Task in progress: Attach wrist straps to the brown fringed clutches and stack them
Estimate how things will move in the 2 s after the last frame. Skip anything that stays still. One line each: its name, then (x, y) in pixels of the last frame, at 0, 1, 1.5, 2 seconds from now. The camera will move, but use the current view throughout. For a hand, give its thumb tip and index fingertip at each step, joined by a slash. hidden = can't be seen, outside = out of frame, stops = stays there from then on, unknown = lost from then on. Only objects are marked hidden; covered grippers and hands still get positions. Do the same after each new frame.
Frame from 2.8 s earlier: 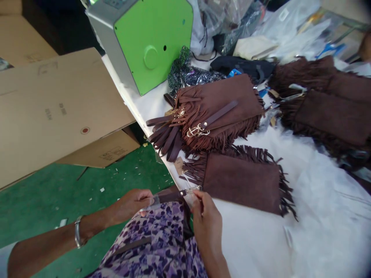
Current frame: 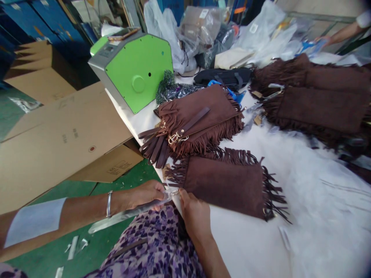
brown fringed clutch with wrist strap: (225, 186) (225, 186) (221, 188) (216, 189)
clear plastic strap sleeve: (133, 212) (147, 222) (139, 225) (138, 226)
left hand: (167, 198)/(164, 201) (182, 198)/(180, 198) (166, 205)/(166, 209) (164, 210)/(167, 211)
right hand: (186, 199)/(181, 189) (185, 204)/(180, 186) (182, 200)/(178, 191) (172, 209)/(166, 206)

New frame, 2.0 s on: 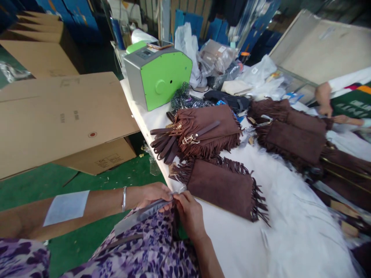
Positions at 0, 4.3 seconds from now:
clear plastic strap sleeve: (146, 212) (155, 208)
right hand: (179, 201)/(173, 197) (205, 225)/(199, 219)

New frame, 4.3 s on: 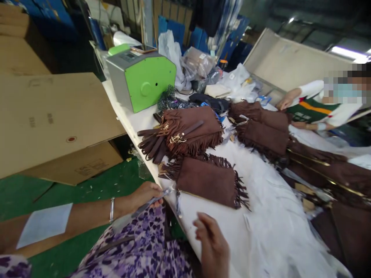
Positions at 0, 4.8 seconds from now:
brown fringed clutch with wrist strap: (207, 181) (262, 131)
clear plastic strap sleeve: (145, 207) (222, 154)
left hand: (165, 194)/(164, 199) (233, 144)/(230, 150)
right hand: (193, 215)/(188, 211) (269, 135)/(272, 128)

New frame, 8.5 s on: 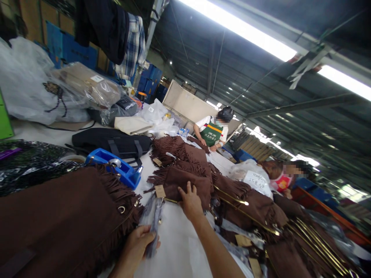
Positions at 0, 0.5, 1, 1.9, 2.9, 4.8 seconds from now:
clear plastic strap sleeve: (151, 220) (151, 226) (149, 228) (152, 225) (150, 226) hidden
left hand: (159, 231)/(156, 231) (159, 240)/(155, 238) (153, 242)/(153, 237) (156, 250)/(155, 232) (157, 237)/(155, 225) unknown
right hand: (181, 203)/(179, 188) (180, 198)/(180, 193) (168, 199)/(166, 196) (175, 214)/(171, 197) (162, 222)/(157, 221) (187, 191)/(186, 184)

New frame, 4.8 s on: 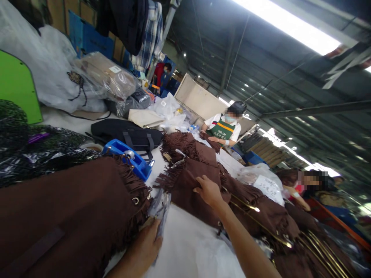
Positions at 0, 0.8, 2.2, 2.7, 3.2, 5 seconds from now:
brown fringed clutch with wrist strap: (196, 190) (182, 223) (167, 238) (155, 249) (153, 234) hidden
brown fringed clutch: hidden (197, 177) (192, 234) (186, 244) (181, 229) (184, 232)
right hand: (197, 189)/(197, 182) (196, 173)/(195, 158) (192, 265)/(181, 235) (180, 244)/(176, 208) (182, 208)/(185, 204) unknown

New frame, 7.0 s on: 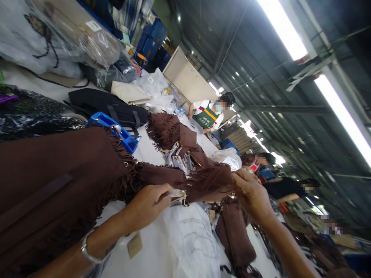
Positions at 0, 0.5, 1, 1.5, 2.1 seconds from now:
brown fringed clutch: (210, 184) (207, 189) (172, 184) (175, 184) (177, 173)
left hand: (172, 196)/(176, 200) (178, 208)/(175, 215) unknown
right hand: (233, 181)/(229, 185) (228, 185)/(226, 190) (168, 176)/(166, 166) (169, 176)/(168, 170) (169, 192)/(166, 169)

